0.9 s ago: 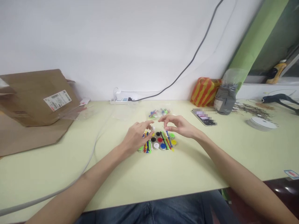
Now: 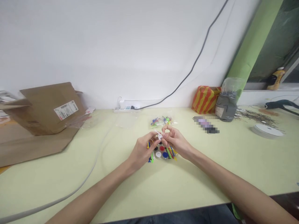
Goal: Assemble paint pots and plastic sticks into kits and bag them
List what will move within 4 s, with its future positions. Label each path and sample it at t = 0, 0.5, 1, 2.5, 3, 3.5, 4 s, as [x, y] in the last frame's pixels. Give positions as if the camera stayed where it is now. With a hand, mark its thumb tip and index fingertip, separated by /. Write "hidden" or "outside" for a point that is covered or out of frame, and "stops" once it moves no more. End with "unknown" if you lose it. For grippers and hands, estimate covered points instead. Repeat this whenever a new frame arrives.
white paint pot: [159, 136] [160, 138] [179, 128] [176, 123] stops
white plastic stick: [159, 134] [161, 137] [168, 127] hidden hidden hidden hidden
green paint pot: [175, 143] [175, 143] [175, 143] [158, 138] [156, 136] [157, 137] [159, 139]
green plastic stick: [169, 152] [169, 152] [169, 152] [169, 152] [164, 139] [161, 142] [158, 137]
left hand: [160, 141]/[163, 138] [160, 143]/[162, 142] [151, 136]/[156, 131] [158, 142]/[161, 137] [158, 140]/[158, 136] [158, 142]/[159, 137] [159, 142]/[163, 140]
right hand: [162, 133]/[164, 133] [161, 136]/[163, 138] [171, 128]/[172, 129] [169, 147]/[168, 149] [168, 139]/[168, 139] [163, 136]/[166, 137] [162, 138]/[163, 138]

